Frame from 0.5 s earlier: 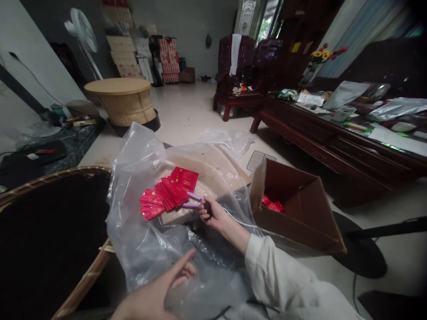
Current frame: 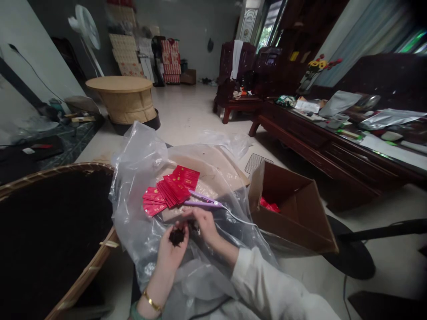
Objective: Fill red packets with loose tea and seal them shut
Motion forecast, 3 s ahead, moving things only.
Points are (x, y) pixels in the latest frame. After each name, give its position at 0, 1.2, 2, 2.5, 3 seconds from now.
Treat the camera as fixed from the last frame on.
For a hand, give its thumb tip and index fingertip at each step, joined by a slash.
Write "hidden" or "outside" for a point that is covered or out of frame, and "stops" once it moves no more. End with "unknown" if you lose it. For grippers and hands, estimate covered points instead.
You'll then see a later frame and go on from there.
right hand: (191, 210)/(181, 219) (194, 241)/(190, 243) (182, 248)/(180, 248) (197, 252)/(190, 250) (180, 242)/(173, 240)

